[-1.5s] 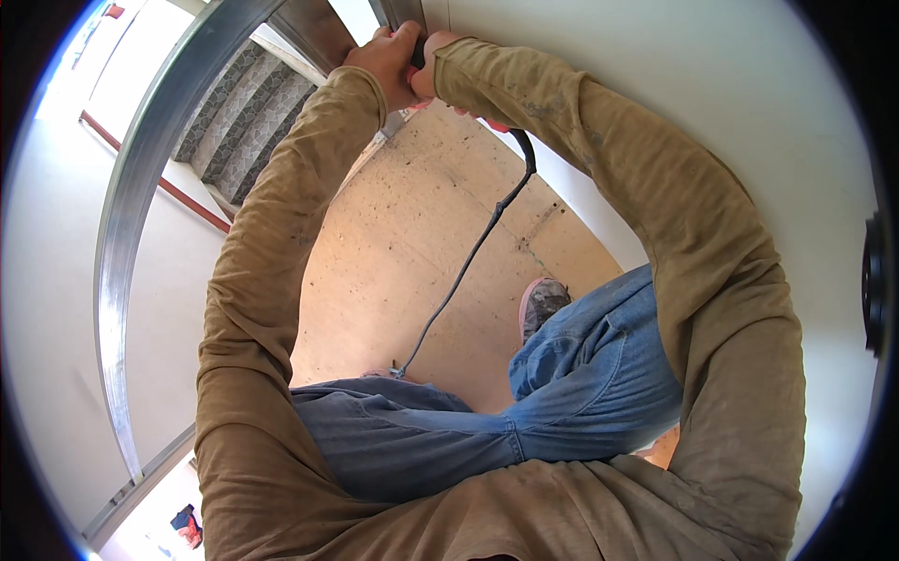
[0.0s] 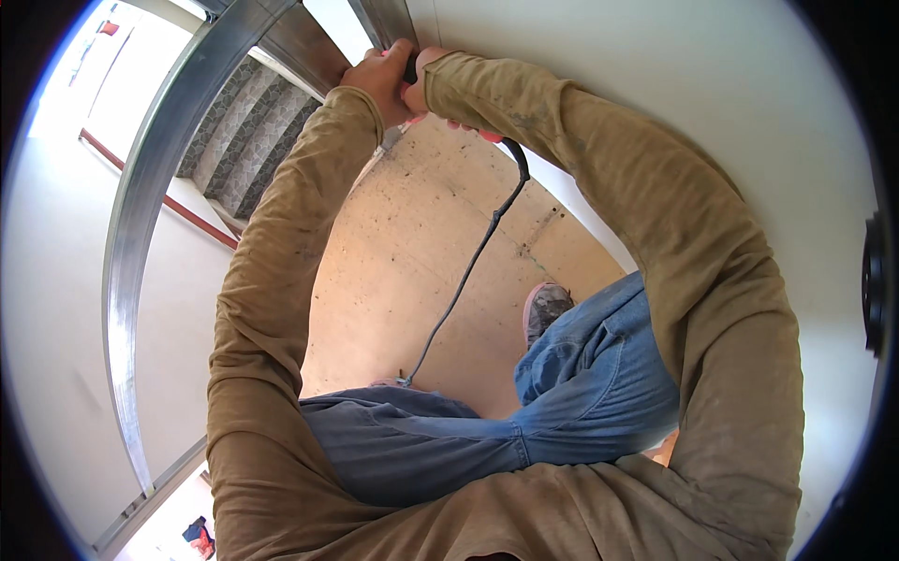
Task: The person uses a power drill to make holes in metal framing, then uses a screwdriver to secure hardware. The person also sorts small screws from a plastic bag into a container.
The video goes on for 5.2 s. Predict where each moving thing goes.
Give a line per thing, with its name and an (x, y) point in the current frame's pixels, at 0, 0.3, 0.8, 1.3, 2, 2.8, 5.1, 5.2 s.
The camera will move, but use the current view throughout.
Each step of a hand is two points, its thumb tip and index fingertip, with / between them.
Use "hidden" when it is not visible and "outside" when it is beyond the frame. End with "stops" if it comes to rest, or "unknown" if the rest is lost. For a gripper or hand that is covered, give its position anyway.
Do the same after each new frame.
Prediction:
red corded power drill: (412, 73) (410, 75) (409, 76) (412, 75) (414, 63) (277, 298) (265, 456) (265, 456)
left hand: (421, 105)/(409, 52) (424, 106)/(412, 52) (422, 108)/(411, 56) (425, 108)/(411, 57) (426, 99)/(415, 44) (289, 362)/(238, 357) outside outside
right hand: (406, 103)/(433, 104) (398, 99)/(427, 101) (395, 101)/(424, 103) (407, 105)/(427, 101) (417, 98)/(434, 91) (319, 334)/(285, 299) (541, 543)/(493, 524) (621, 540)/(565, 533)

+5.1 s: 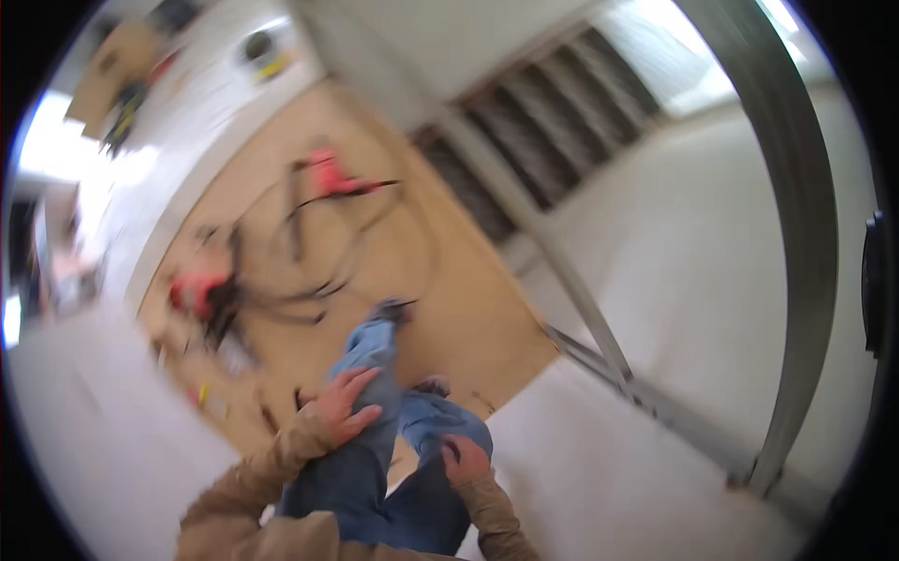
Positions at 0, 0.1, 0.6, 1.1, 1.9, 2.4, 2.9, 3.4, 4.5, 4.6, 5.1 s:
claw hammer with dark handle: hidden hidden (302, 456) (302, 456) (322, 451) (273, 446) (259, 443) (257, 436) stops
pointed hand saw with yellow handle: hidden hidden (330, 491) (330, 491) (330, 491) (330, 491) (330, 491) (350, 487) (249, 437) stops
left hand: (379, 409)/(376, 369) (345, 443)/(327, 400) (318, 476)/(349, 478) (344, 523)/(347, 520) (344, 441)/(346, 446) (281, 426)/(291, 428) (263, 425)/(272, 421) (357, 470)/(361, 476) (255, 423)/(235, 420) (249, 396)/(232, 394) (255, 346)/(233, 351)
right hand: (436, 451)/(440, 432) (420, 478)/(421, 455) (456, 463)/(479, 432) (476, 515)/(464, 497) (336, 273)/(335, 267) (375, 258)/(374, 255) (380, 254)/(377, 252) (374, 258)/(375, 254) (372, 282)/(373, 273) (365, 292)/(364, 283) (364, 298)/(364, 289)

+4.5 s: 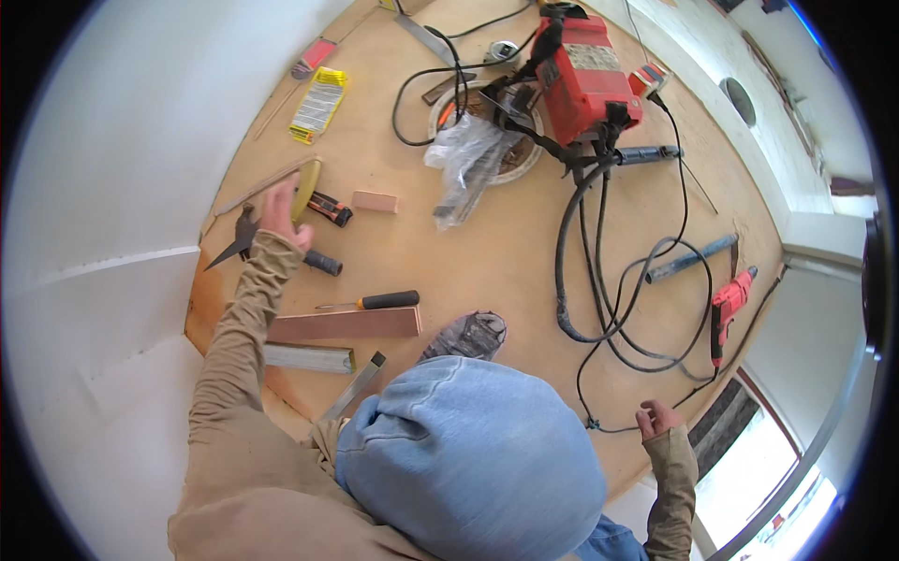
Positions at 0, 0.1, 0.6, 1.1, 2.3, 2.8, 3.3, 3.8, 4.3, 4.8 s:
long clear bag of welding rods: (473, 177) (473, 177) (486, 167) (444, 243) (381, 92) stops
small clear plastic bag of screws: (455, 144) (455, 144) (455, 144) (455, 144) (483, 131) (444, 183) (435, 188) (466, 211) (469, 223) (465, 219)
left hand: (305, 219)/(299, 177) (366, 206)/(358, 166) (477, 206)/(458, 160) (401, 309)/(401, 272) (462, 100)/(456, 102) (411, 151)/(424, 147) (403, 165)/(409, 158) (423, 192)/(428, 190) (457, 218)/(464, 215) (466, 140)/(471, 132)
right hand: (641, 413)/(646, 406) (630, 410)/(635, 400) (623, 411)/(629, 402) (623, 406)/(628, 397) (622, 402)/(627, 392) (611, 398)/(616, 389) (459, 219)/(479, 209) (510, 217)/(503, 222) (493, 230)/(494, 253) (501, 241)/(513, 228)

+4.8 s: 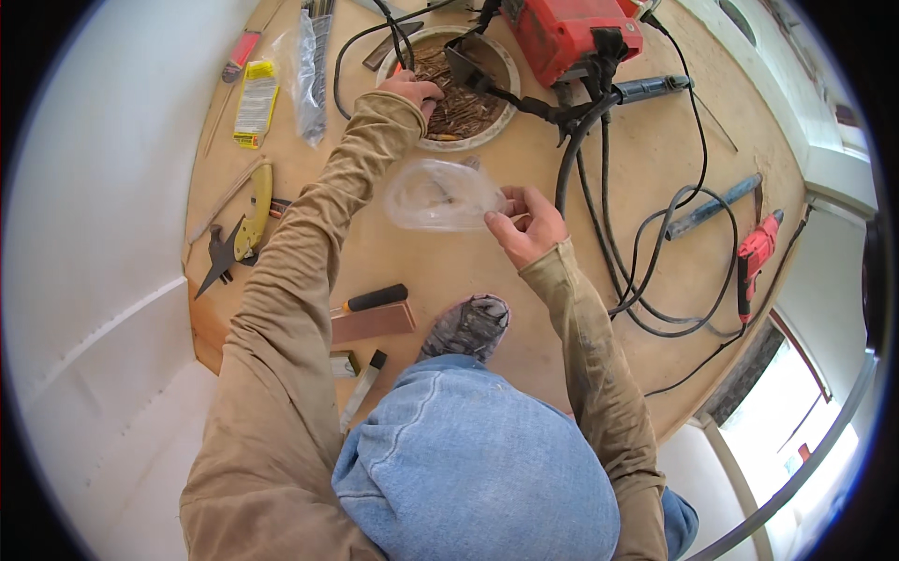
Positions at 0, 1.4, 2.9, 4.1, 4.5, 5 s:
small clear plastic bag of screws: (442, 195) (449, 215) stops
small silver screw: hidden hidden hidden hidden (455, 79) (420, 80)
left hand: (431, 100)/(435, 90) (436, 119)/(437, 110) (446, 115)/(442, 104) (440, 80)/(437, 74) (447, 81)/(448, 78) (411, 82)/(410, 82)
right hand: (489, 215)/(502, 195) (513, 249)/(515, 243) (522, 252)/(521, 248) (527, 245)/(531, 234) (533, 247)/(537, 237) (537, 247)/(537, 238)

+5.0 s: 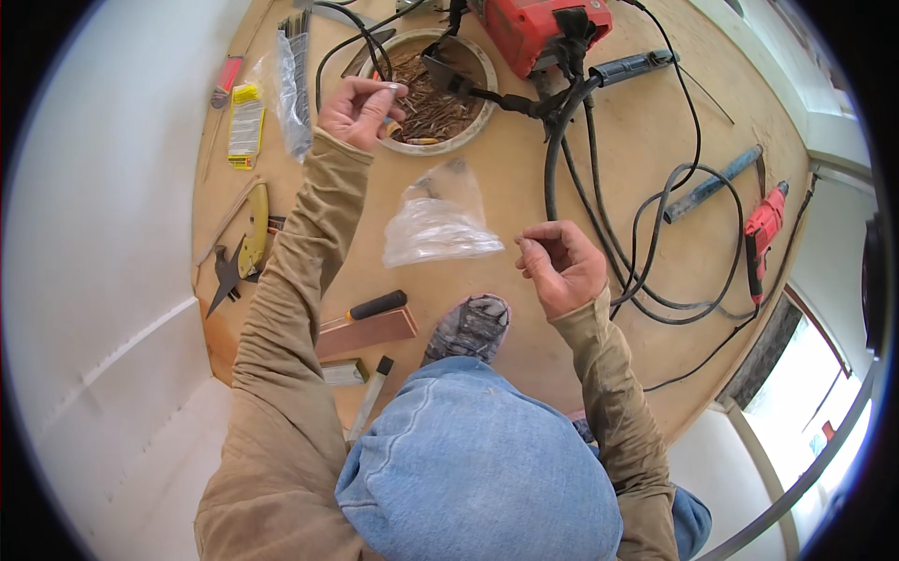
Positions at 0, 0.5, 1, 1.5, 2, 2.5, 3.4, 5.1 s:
small clear plastic bag of screws: (440, 220) (440, 220) (428, 173) (407, 46) (407, 46) (407, 46) hidden hidden
screwdriver with black and orange handle: (369, 309) (369, 309) (369, 309) (369, 309) (369, 309) (387, 299) hidden outside
small silver screw: (395, 87) (493, 255) hidden hidden hidden (378, 203) hidden (604, 497)
left hand: (386, 91)/(386, 90) (483, 290)/(493, 259) (411, 157)/(424, 147) (348, 142)/(327, 109) (347, 244)/(371, 248) (357, 196)/(394, 163) (769, 326)/(772, 319) (606, 497)/(604, 497)
right hand: (528, 243)/(528, 234) (510, 238)/(488, 246) (538, 242)/(534, 270) (543, 261)/(532, 251) (408, 292)/(400, 270) (410, 302)/(414, 281) (717, 444)/(722, 438) outside

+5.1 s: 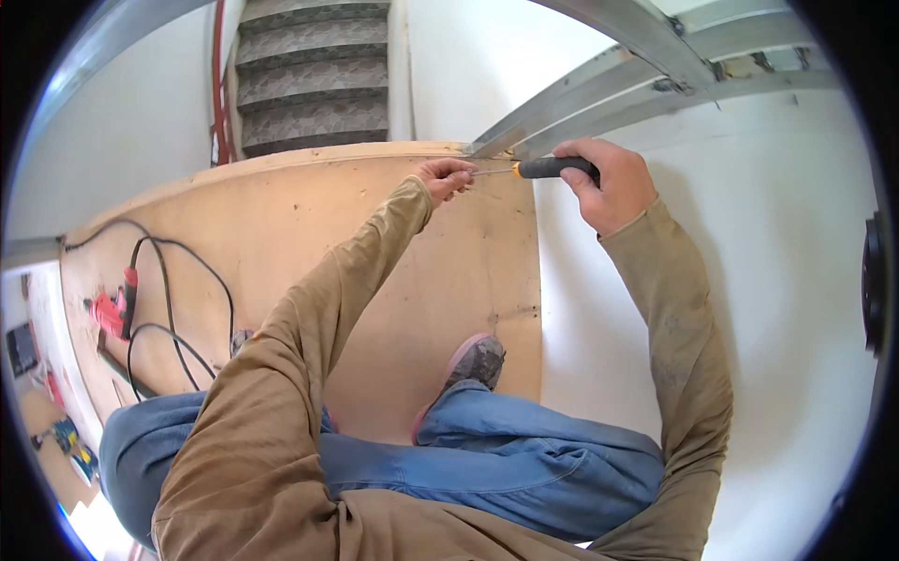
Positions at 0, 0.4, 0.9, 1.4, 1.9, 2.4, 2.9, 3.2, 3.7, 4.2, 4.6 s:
screwdriver with black and orange handle: (541, 168) (538, 162) (510, 139) (505, 143) (508, 150) (502, 145) (500, 147) (496, 144) (494, 134) stops
small silver screw: (471, 174) (463, 169) (457, 154) (460, 144) (462, 150) (459, 146) (457, 146) (458, 145) hidden hidden hidden
left hand: (467, 174)/(472, 170) (460, 174)/(467, 169) (452, 158)/(456, 153) (455, 143)/(457, 137) (451, 143)/(454, 137) (452, 140)/(456, 135) (451, 142)/(456, 136) (454, 142)/(455, 136) (474, 131)/(469, 124) (472, 132)/(470, 127) (466, 137)/(467, 133)
right hand: (569, 166)/(563, 149) (563, 160)/(555, 144) (511, 113)/(506, 102) (484, 104)/(486, 93) (484, 105)/(487, 99) (486, 101)/(489, 97) (488, 104)/(490, 99) (485, 101)/(488, 98) (484, 90)/(484, 90) (484, 98)/(486, 93) (483, 104)/(487, 95)

